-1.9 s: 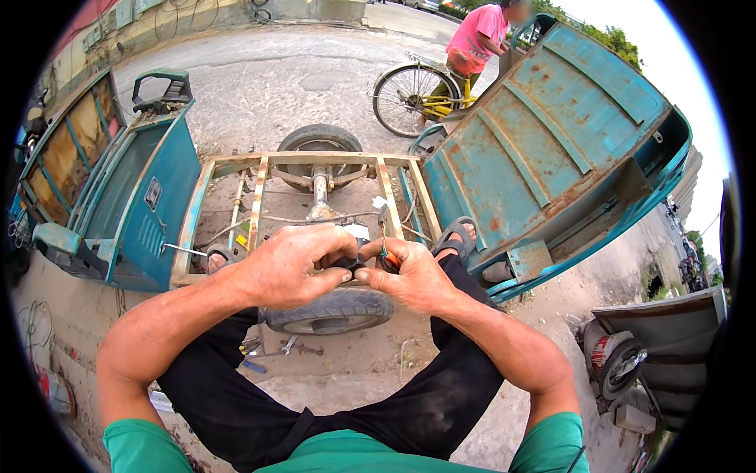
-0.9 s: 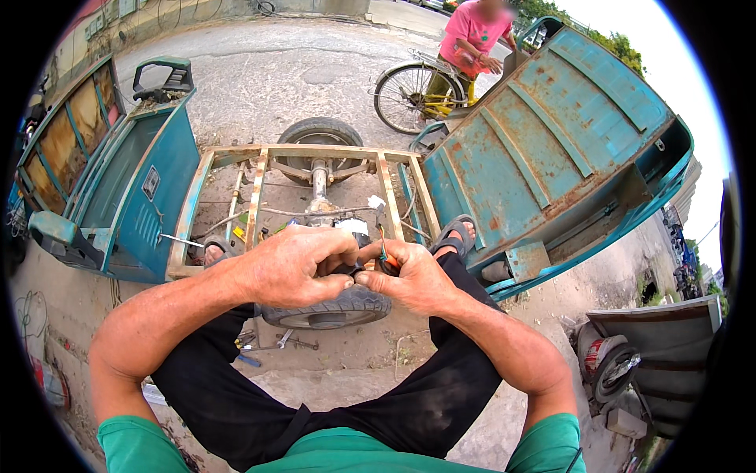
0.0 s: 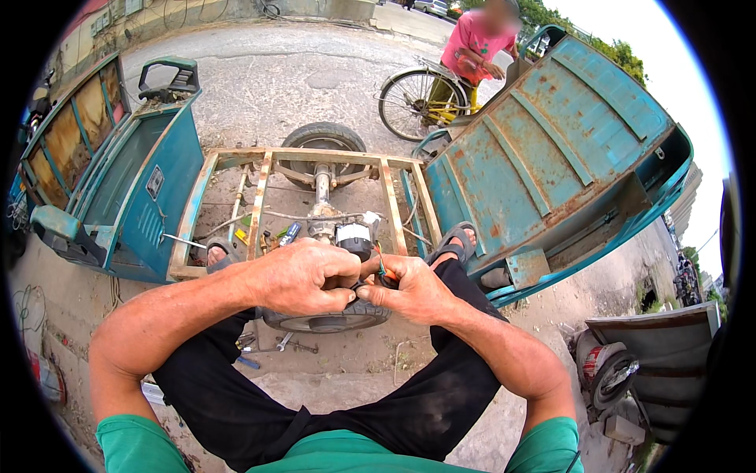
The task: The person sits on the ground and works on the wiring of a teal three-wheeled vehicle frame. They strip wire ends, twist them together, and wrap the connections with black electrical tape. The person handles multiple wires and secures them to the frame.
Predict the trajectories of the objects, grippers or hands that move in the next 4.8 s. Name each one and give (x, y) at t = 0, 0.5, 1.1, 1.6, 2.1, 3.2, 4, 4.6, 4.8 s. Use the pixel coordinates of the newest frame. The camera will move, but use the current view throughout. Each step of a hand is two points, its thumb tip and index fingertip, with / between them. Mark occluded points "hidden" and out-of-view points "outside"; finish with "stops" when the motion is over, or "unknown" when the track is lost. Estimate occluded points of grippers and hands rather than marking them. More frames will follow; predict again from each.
black electrical tape roll: (351, 293) (354, 290) (368, 271) (372, 251) (377, 247) (360, 251) (377, 261) (374, 258) (375, 250)
wire harness with white connector: (382, 268) (387, 265) (398, 257) (409, 254) (407, 260) (407, 253) (405, 264) (402, 265) (405, 258)
left hand: (345, 296)/(341, 285) (350, 291)/(341, 280) (348, 279)/(351, 264) (352, 265)/(361, 252) (360, 257)/(359, 248) (346, 242)/(351, 232) (361, 264)/(358, 255) (359, 265)/(357, 255) (355, 261)/(360, 253)
right hand: (359, 294)/(359, 276) (363, 287)/(364, 269) (370, 282)/(367, 273) (375, 269)/(375, 263) (372, 270)/(375, 264) (372, 267)/(376, 261) (372, 280)/(377, 274) (369, 279)/(372, 271) (372, 272)/(374, 264)

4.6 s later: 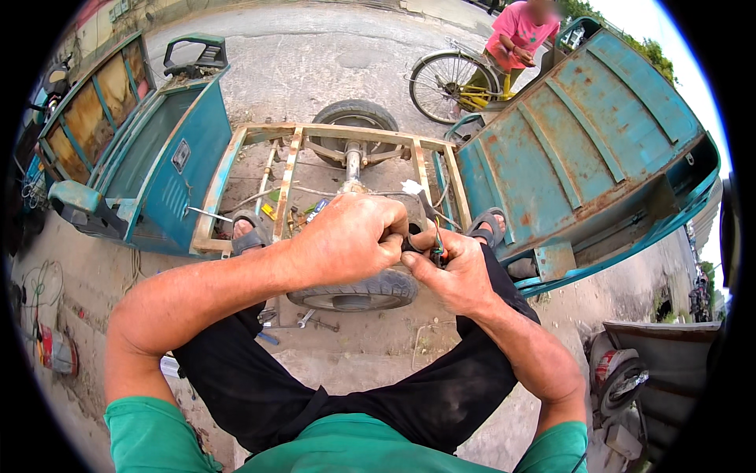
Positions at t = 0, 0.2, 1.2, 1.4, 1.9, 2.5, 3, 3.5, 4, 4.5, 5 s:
black electrical tape roll: (411, 235) (413, 227) (420, 226) (421, 229) (412, 238) (416, 237) (421, 234) (420, 242) (417, 250) (421, 232) hidden
wire harness with white connector: (438, 245) (442, 237) (441, 241) (438, 245) (444, 249) (430, 265) (448, 254) (450, 259) (451, 258) (453, 251) (424, 264)
left hand: (395, 241)/(394, 231) (392, 237)/(397, 229) (394, 233)/(403, 223) (396, 239)/(399, 231) (395, 242)/(399, 242) (391, 253)/(390, 245) (391, 248)/(398, 236) (400, 254)/(401, 243) (402, 256)/(400, 248) (401, 252)/(402, 242) (393, 258)/(394, 251)
right hand: (404, 257)/(408, 249) (408, 249)/(409, 242) (410, 249)/(413, 238) (408, 253)/(411, 242) (407, 262)/(413, 254) (404, 270)/(410, 256) (413, 264)/(419, 250) (414, 269)/(420, 256) (416, 272)/(422, 263) (413, 261)/(418, 251) (403, 272)/(408, 258)

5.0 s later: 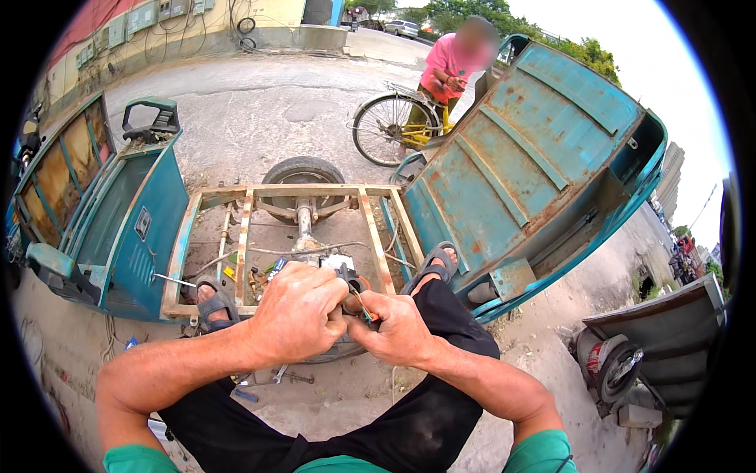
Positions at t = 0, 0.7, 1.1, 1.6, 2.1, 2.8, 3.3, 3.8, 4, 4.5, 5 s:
black electrical tape roll: hidden hidden hidden (356, 290) (358, 290) (353, 293) (326, 287) (348, 276) (343, 280) (338, 279) (341, 289)
wire harness with white connector: (366, 311) (368, 305) (382, 302) (387, 301) (388, 300) (384, 301) (389, 283) (377, 289) (367, 295) (377, 285) (371, 294)
left hand: (334, 311)/(334, 304) (336, 304)/(338, 296) (341, 300)/(339, 292) (334, 296)/(339, 286) (342, 299)/(340, 288) (333, 286)/(326, 280) (330, 263)/(332, 272) (355, 288)/(342, 291) (346, 290)/(333, 288) (334, 290)/(331, 280) (337, 300)/(335, 284)
right hand: (348, 322)/(350, 308) (349, 314)/(354, 301) (356, 314)/(360, 299) (356, 312)/(360, 297) (357, 311)/(360, 297) (353, 312)/(357, 301) (359, 290)/(361, 292) (349, 295)/(358, 289) (343, 307)/(354, 292) (369, 298)/(365, 284) (364, 304)/(373, 291)

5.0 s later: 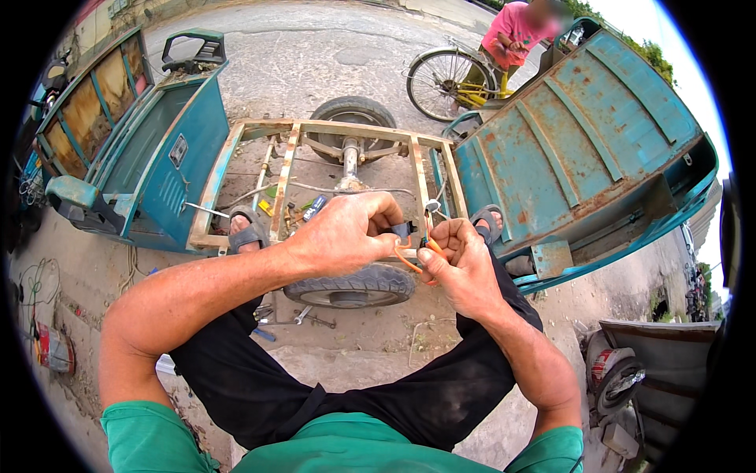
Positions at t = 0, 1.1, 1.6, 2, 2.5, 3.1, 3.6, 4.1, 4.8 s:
black electrical tape roll: (399, 231) (395, 252) (396, 255) (398, 244) (400, 253) (391, 245) (389, 245) (374, 254) (362, 256)
wire harness with white connector: (429, 241) (417, 255) (419, 251) (420, 245) (438, 249) (419, 226) (421, 220) (413, 229) (410, 223)
left hand: (394, 242)/(393, 225) (390, 263)/(397, 245) (386, 269)/(396, 249) (389, 259)/(397, 237) (390, 268)/(398, 248) (376, 264)/(382, 244) (378, 268)/(369, 247) (385, 244)/(372, 241) (372, 247)/(374, 240)
right hand: (420, 251)/(430, 239) (415, 272)/(423, 249) (419, 264)/(426, 245) (417, 261)/(424, 240) (413, 264)/(418, 256) (411, 247)/(425, 244) (415, 234)/(428, 231) (405, 252)/(419, 244) (408, 248)/(414, 238)

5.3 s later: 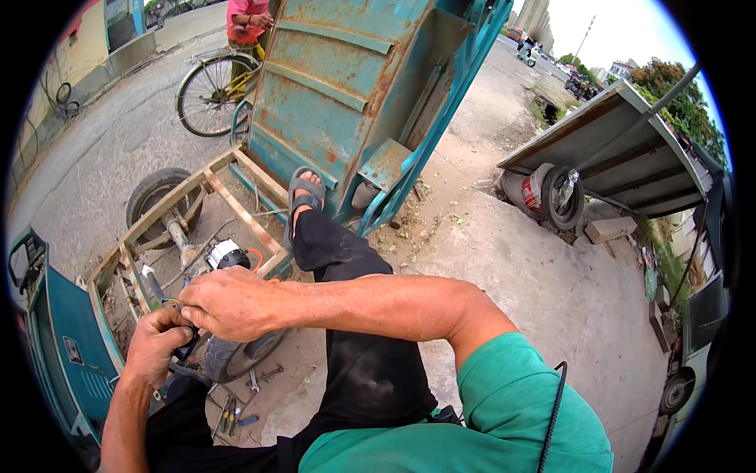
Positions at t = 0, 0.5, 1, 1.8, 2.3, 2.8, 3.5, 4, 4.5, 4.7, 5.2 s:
black electrical tape roll: (184, 343) (188, 346) (176, 347) (141, 338) (142, 332) (148, 340) (150, 334) (180, 315) (183, 322) (184, 323) (183, 308)
wire harness with white connector: (169, 302) (184, 300) (172, 307) (169, 306) (169, 306) (172, 312) (176, 307) (192, 286) (191, 298) (192, 299) (196, 294)
left hand: (188, 335)/(189, 326) (191, 337)/(196, 328) (175, 339)/(176, 332) (131, 319)/(138, 307) (134, 313)/(139, 302) (144, 323)/(147, 313) (143, 313)/(146, 303) (178, 305)/(181, 302) (187, 306)/(190, 300) (186, 306)/(190, 302) (167, 297)/(179, 286)
right hand: (190, 316)/(192, 307) (196, 309)/(189, 291) (196, 314)/(197, 303) (185, 297)/(185, 300) (190, 313)/(192, 298) (194, 318)/(201, 311) (198, 302)/(199, 298) (195, 291)/(199, 278) (199, 304)/(196, 296) (200, 304)/(197, 296) (201, 296)/(195, 284)

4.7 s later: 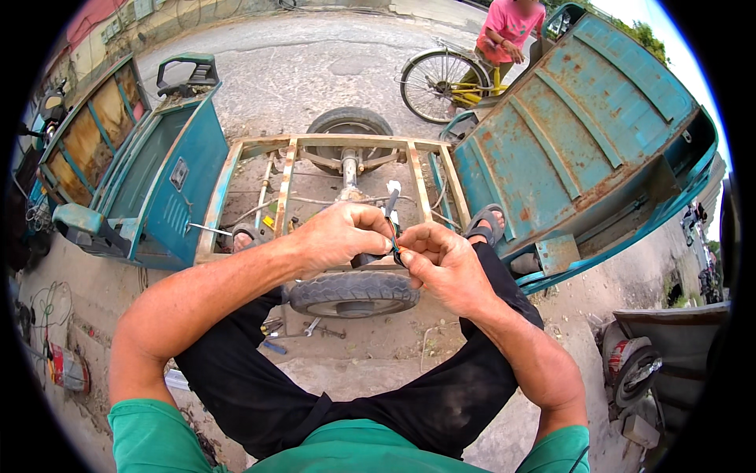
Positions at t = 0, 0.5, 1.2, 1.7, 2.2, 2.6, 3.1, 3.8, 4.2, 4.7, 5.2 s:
black electrical tape roll: (367, 257) (388, 248) (408, 227) (397, 221) (391, 226) (396, 236) (394, 238) (391, 262) (386, 281) (390, 278) (381, 263)
wire harness with white connector: (395, 246) (401, 246) (407, 255) (401, 252) (402, 254) (397, 254) (393, 259) (396, 268) (402, 275) (406, 275) (393, 265)
left hand: (385, 247)/(388, 246) (393, 231)/(389, 227) (394, 251)/(404, 230) (391, 239)/(385, 229) (388, 245)/(378, 224) (380, 260)/(390, 223) (378, 265)/(380, 246) (374, 261)/(390, 237) (373, 264)/(407, 250) (376, 263)/(404, 255) (392, 252)/(392, 250)
right hand: (402, 257)/(399, 247) (407, 251)/(405, 237) (409, 255)/(406, 251) (405, 255)/(407, 249) (399, 260)/(405, 249) (406, 259)/(412, 256) (405, 260)/(409, 258) (401, 261)/(405, 275) (397, 262)/(394, 274) (399, 261)/(392, 272) (402, 267)/(403, 266)

